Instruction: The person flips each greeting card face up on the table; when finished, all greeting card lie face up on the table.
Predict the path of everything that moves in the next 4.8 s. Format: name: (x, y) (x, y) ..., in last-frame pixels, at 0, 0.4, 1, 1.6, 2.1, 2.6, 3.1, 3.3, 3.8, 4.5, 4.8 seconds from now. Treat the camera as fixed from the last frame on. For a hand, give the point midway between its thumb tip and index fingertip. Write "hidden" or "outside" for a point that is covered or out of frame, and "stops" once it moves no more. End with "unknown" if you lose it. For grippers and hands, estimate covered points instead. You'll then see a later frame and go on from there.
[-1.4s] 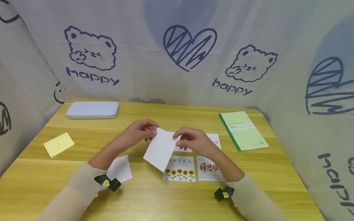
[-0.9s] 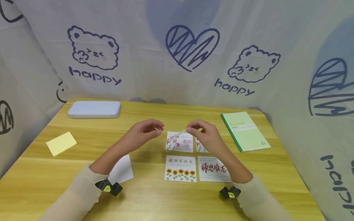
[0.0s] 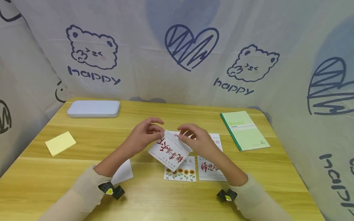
greeting card with red calligraphy: (170, 150) (175, 155) (171, 139) (173, 147) (145, 146) (142, 142) (144, 141) stops
greeting card with plum blossoms: (123, 173) (123, 173) (123, 173) (123, 173) (123, 173) (123, 173) (123, 173) (123, 173) (123, 173) (123, 173) (114, 178)
left hand: (163, 128) (167, 132) (163, 129) (161, 133) (141, 125) (137, 126) (137, 128) (137, 126) (117, 139) (103, 162) (104, 161)
right hand: (177, 132) (177, 133) (184, 125) (182, 128) (163, 126) (158, 129) (158, 130) (157, 130) (142, 137) (128, 156) (128, 156)

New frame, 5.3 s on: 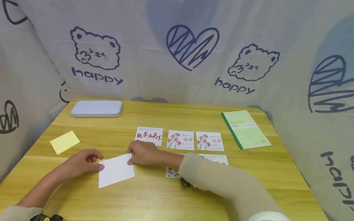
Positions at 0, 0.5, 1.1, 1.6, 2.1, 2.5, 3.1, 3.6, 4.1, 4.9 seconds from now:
greeting card with plum blossoms: (116, 170) (117, 171) (129, 156) (161, 146) (171, 143) (175, 134) (175, 133) (173, 118) (165, 136) (148, 157)
left hand: (107, 160) (107, 161) (119, 143) (150, 132) (162, 130) (163, 130) (163, 129) (160, 121) (154, 119) (140, 143)
right hand: (129, 156) (130, 155) (141, 142) (173, 135) (185, 135) (189, 126) (190, 125) (186, 123) (181, 129) (162, 145)

